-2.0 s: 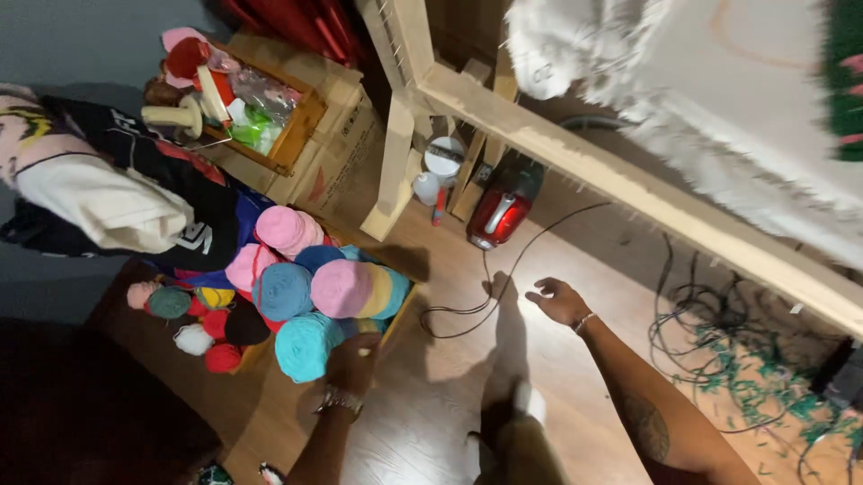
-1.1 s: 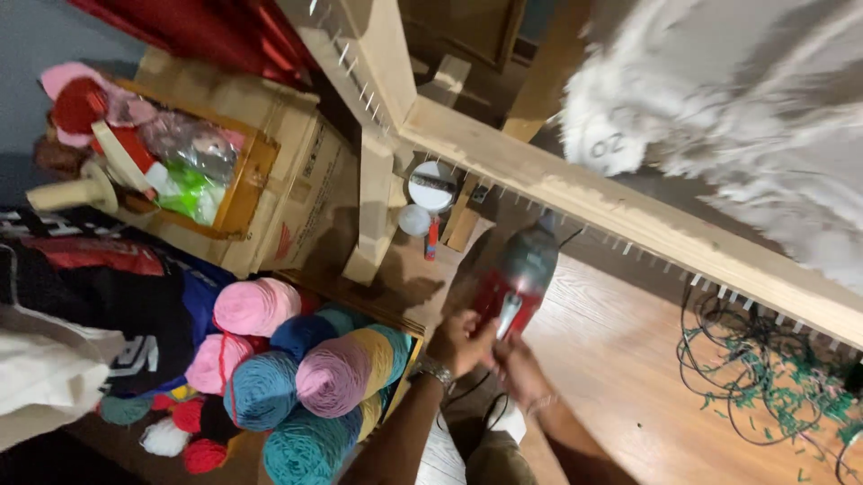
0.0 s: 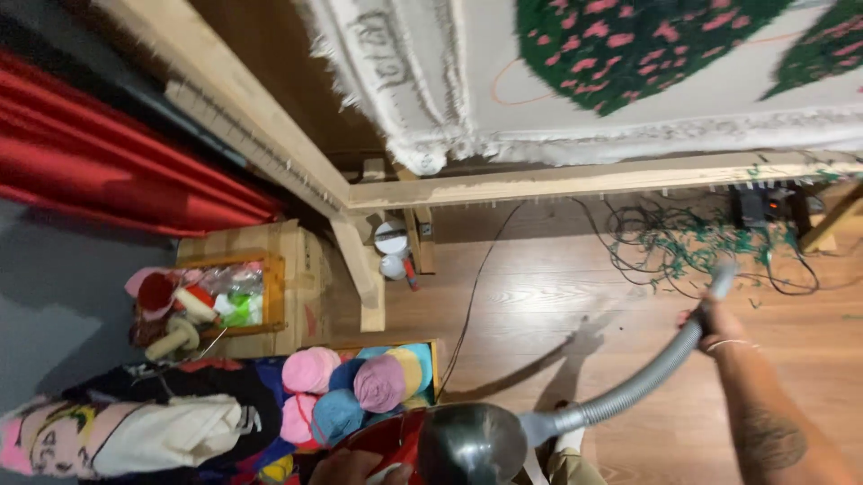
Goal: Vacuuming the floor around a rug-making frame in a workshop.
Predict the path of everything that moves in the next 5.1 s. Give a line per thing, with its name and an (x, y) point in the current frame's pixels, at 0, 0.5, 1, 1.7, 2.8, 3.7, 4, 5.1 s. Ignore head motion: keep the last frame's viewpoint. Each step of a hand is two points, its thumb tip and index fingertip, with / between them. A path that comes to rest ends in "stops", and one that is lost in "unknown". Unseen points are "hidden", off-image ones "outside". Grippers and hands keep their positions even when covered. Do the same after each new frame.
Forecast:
red handheld vacuum cleaner with grey hose: (452, 442) (503, 347) (477, 313) (452, 292) (678, 243) (681, 248) (698, 243) (767, 245)
left hand: (405, 470)/(392, 473) (474, 359)/(450, 368) (458, 315)/(438, 326) (434, 300)/(403, 317) (657, 236)/(614, 246) (647, 244)/(611, 257) (665, 241)/(626, 254) (729, 243)/(681, 252)
right hand: (703, 284)/(693, 300) (724, 232)/(730, 226) (588, 187)/(591, 184) (519, 182)/(532, 189) (799, 204)/(795, 200) outside outside outside

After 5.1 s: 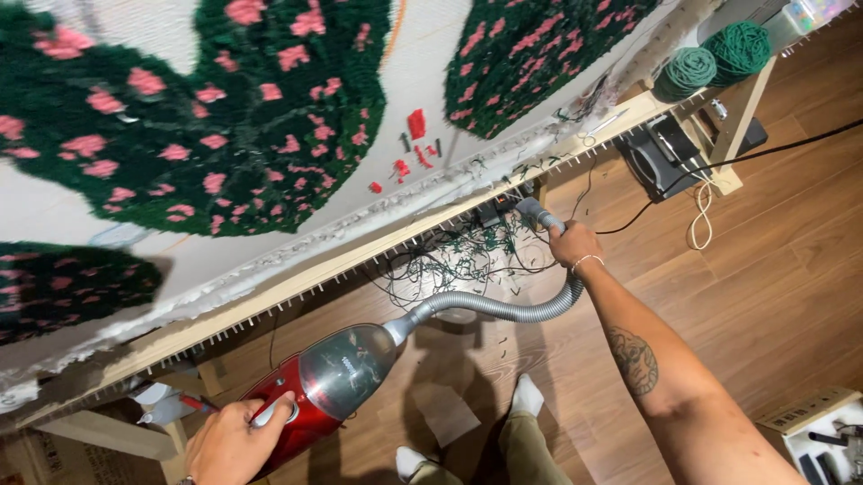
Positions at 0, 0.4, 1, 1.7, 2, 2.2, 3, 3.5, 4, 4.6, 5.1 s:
red handheld vacuum cleaner with grey hose: (321, 384) (349, 377) (383, 353) (367, 367) (348, 394) (354, 400) (353, 381) (345, 395) (340, 397) (353, 387) (351, 385)
left hand: (289, 398)/(272, 410) (320, 386)/(299, 401) (353, 364)/(331, 376) (341, 379)/(316, 394) (319, 409)/(299, 421) (323, 420)/(300, 425) (326, 403)/(314, 412) (318, 416)/(306, 422) (317, 414)/(306, 429) (343, 397)/(322, 412) (359, 395)/(335, 405)
right hand: (551, 227)/(562, 230) (576, 209)/(583, 210) (593, 176)/(601, 172) (476, 224)/(477, 215) (437, 268)/(438, 258) (490, 265)/(499, 253) (556, 211)/(565, 209) (535, 219)/(544, 217) (492, 243)/(493, 225) (539, 316)/(542, 336) (514, 360)/(510, 373)

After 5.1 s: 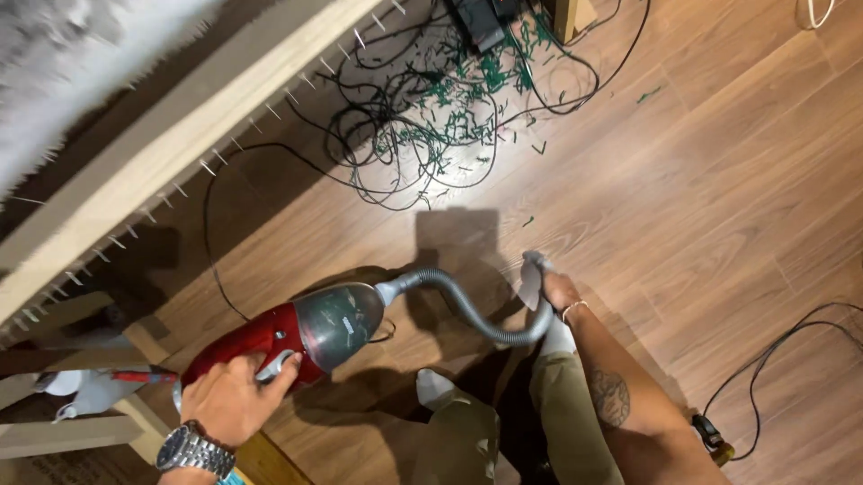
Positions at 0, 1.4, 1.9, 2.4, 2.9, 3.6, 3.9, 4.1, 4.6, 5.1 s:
red handheld vacuum cleaner with grey hose: (303, 341) (269, 351) (282, 327) (353, 309) (388, 271) (497, 216) (537, 173) (556, 158) (598, 144) (606, 150)
left hand: (297, 363)/(264, 382) (259, 381)/(223, 400) (276, 351)/(245, 386) (355, 326)/(322, 347) (403, 287)/(366, 314) (525, 215)/(483, 227) (573, 165)/(523, 186) (595, 144)/(543, 166) (624, 139)/(571, 160) (584, 188)/(537, 183)
right hand: (548, 266)/(543, 285) (467, 232)/(474, 225) (486, 193)/(495, 197) (578, 197)/(582, 203) (573, 193)/(571, 192) (706, 166)/(711, 169) (723, 130)/(727, 121) (739, 79)/(737, 80) (747, 14)/(743, 18) outside

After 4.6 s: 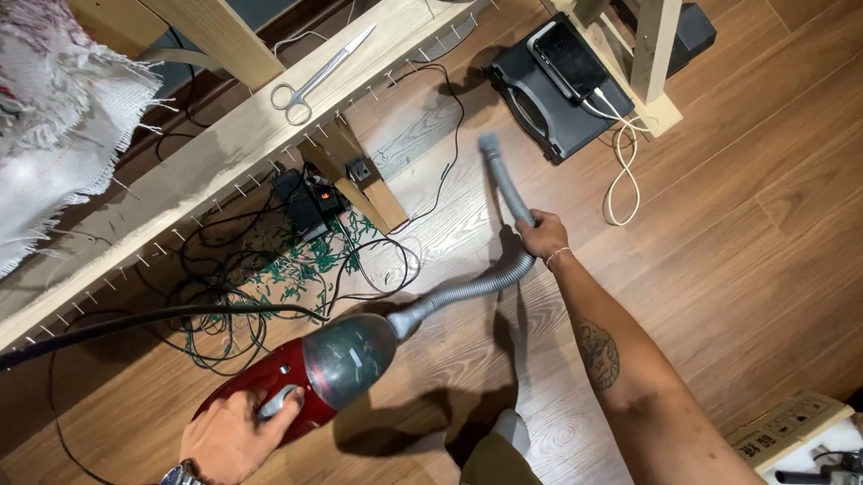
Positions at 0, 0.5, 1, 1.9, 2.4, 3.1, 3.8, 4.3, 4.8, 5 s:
red handheld vacuum cleaner with grey hose: (317, 375) (315, 387) (272, 391) (234, 416) (148, 441) (109, 438) (96, 432) (84, 420) (78, 428) (86, 433)
left hand: (297, 400)/(266, 404) (285, 430)/(252, 412) (242, 438)/(200, 431) (198, 454)/(168, 449) (107, 481)/outside (62, 480)/outside (39, 473)/outside (25, 464)/outside (19, 471)/(17, 484) (26, 475)/outside
right hand: (518, 222)/(523, 219) (522, 214)/(528, 212) (445, 203)/(455, 198) (475, 301)/(484, 300) (392, 297)/(404, 294) (340, 269)/(363, 271) (336, 260)/(361, 273) (337, 254)/(356, 251) (343, 256)/(359, 253) (351, 275)/(374, 294)

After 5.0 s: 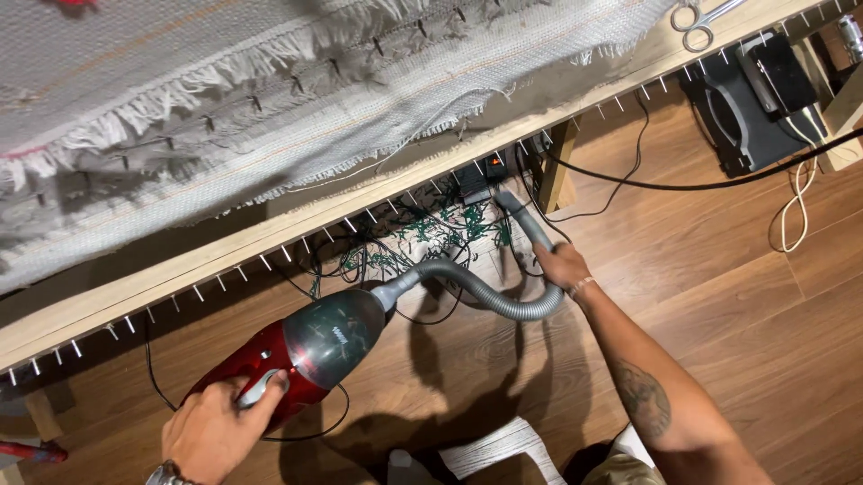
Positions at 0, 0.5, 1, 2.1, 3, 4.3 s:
red handheld vacuum cleaner with grey hose: (299, 353) (353, 346) (365, 383) (358, 372) (335, 358) (317, 386)
left hand: (281, 378)/(256, 397) (363, 388)/(325, 399) (382, 439)/(342, 419) (373, 422)/(339, 402) (350, 407)/(312, 390) (324, 436)/(293, 418)
right hand: (536, 243)/(547, 266) (554, 311)/(562, 327) (542, 325)/(558, 326) (526, 271)/(536, 266) (494, 181)/(511, 174) (474, 233)/(481, 221)

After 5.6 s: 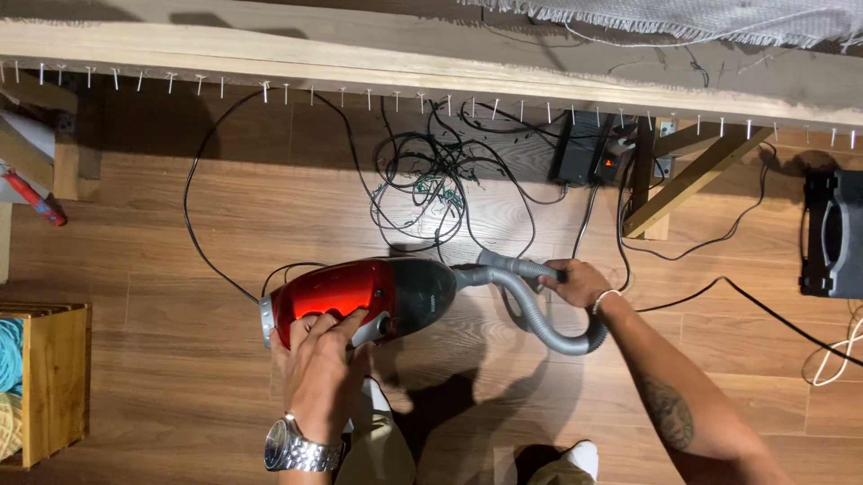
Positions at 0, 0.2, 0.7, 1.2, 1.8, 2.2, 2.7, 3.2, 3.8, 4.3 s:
red handheld vacuum cleaner with grey hose: (371, 300) (362, 302) (331, 314) (328, 318) (347, 315) (352, 315) (355, 315) (354, 317) (342, 307) (342, 306)
left hand: (338, 350)/(358, 315) (336, 351)/(348, 313) (319, 362)/(314, 323) (313, 370)/(309, 327) (335, 363)/(325, 328) (339, 358)/(328, 324) (343, 359)/(330, 325) (339, 357)/(317, 330) (320, 357)/(318, 320) (326, 353)/(317, 312)
right hand: (538, 283)/(538, 279) (519, 272)/(521, 265) (487, 262)/(491, 253) (505, 272)/(509, 263) (525, 283)/(533, 280) (550, 276)/(569, 272) (547, 270)/(565, 261) (541, 263)/(558, 254) (501, 234)/(491, 216) (511, 209)/(522, 196)

